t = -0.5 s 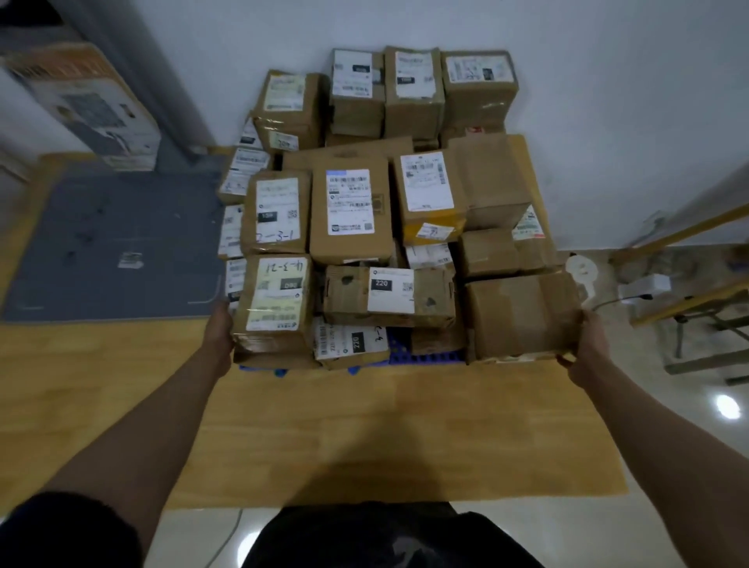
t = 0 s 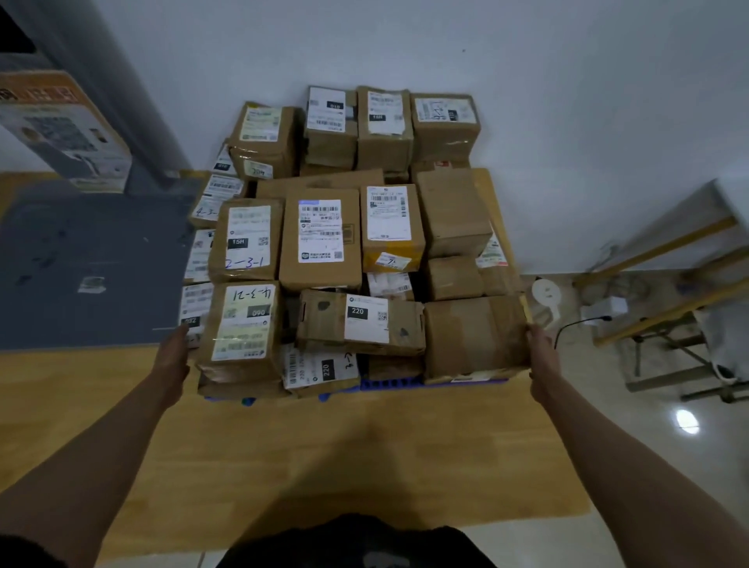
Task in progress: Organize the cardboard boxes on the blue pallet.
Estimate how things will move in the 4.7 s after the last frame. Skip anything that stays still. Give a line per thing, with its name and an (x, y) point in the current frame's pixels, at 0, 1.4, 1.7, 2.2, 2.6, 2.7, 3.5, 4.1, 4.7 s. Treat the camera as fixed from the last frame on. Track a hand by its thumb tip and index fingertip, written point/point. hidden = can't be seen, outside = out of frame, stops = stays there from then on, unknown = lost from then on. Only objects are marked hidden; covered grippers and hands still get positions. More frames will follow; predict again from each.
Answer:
left hand: (188, 322)/(193, 328) (186, 253)/(207, 278) (195, 243)/(216, 282) (202, 198)/(225, 223) (198, 182)/(219, 215) (195, 166)/(218, 200) (211, 142)/(232, 166) (213, 128)/(236, 157) (194, 198)/(211, 235)
right hand: (532, 324)/(526, 335) (498, 255)/(494, 274) (502, 246)/(499, 270) (489, 199)/(483, 221) (491, 190)/(486, 209) (488, 179)/(486, 193) (476, 144)/(471, 167) (481, 127)/(464, 147) (499, 216)/(482, 244)

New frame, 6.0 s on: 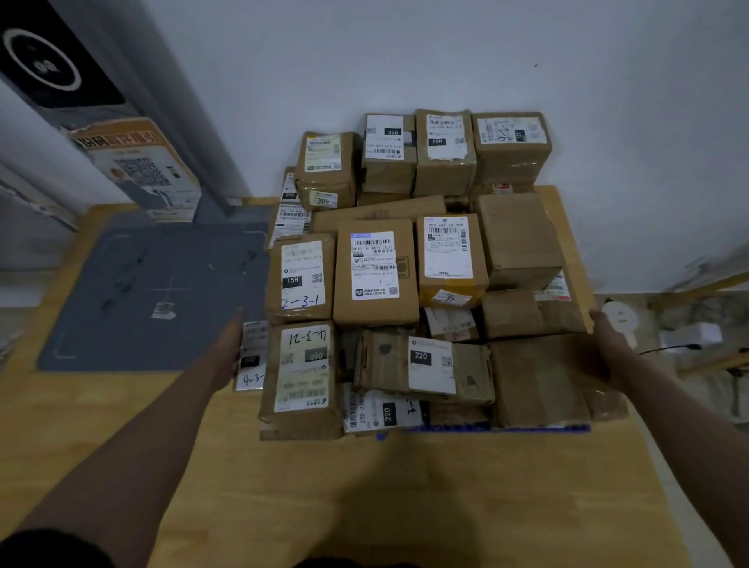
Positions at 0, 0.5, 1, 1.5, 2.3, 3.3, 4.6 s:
small cardboard box with white label marked 022: (252, 356) (252, 356) (252, 356) (257, 350) (264, 342) (267, 341) (260, 338)
left hand: (242, 308)/(265, 334) (225, 324)/(257, 342) (251, 399)/(285, 402) (229, 380)/(235, 395) (248, 371)/(252, 351) (265, 353)/(272, 358) (264, 349)/(274, 350)
right hand: (594, 308)/(587, 332) (650, 353)/(626, 371) (467, 429)/(449, 447) (413, 410)/(385, 417) (399, 405)/(373, 412) (496, 444)/(490, 437) (634, 417)/(611, 403)

